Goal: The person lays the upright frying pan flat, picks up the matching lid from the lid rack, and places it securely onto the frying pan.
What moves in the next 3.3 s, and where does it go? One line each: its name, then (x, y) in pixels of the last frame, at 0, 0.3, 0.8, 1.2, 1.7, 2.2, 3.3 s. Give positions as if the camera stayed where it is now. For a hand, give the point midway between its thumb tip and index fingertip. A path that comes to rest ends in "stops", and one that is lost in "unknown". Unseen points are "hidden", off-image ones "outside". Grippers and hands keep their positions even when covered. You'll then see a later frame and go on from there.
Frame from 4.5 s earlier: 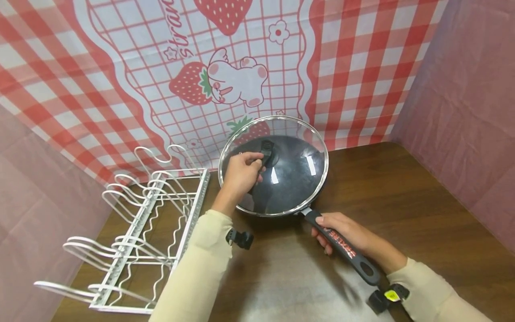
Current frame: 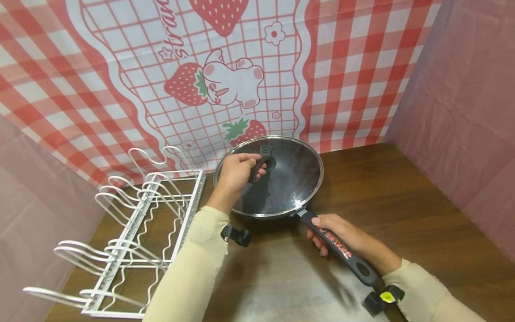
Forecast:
left hand: (264, 158) (262, 159) (261, 160) (255, 161) (249, 166) (243, 175) unknown

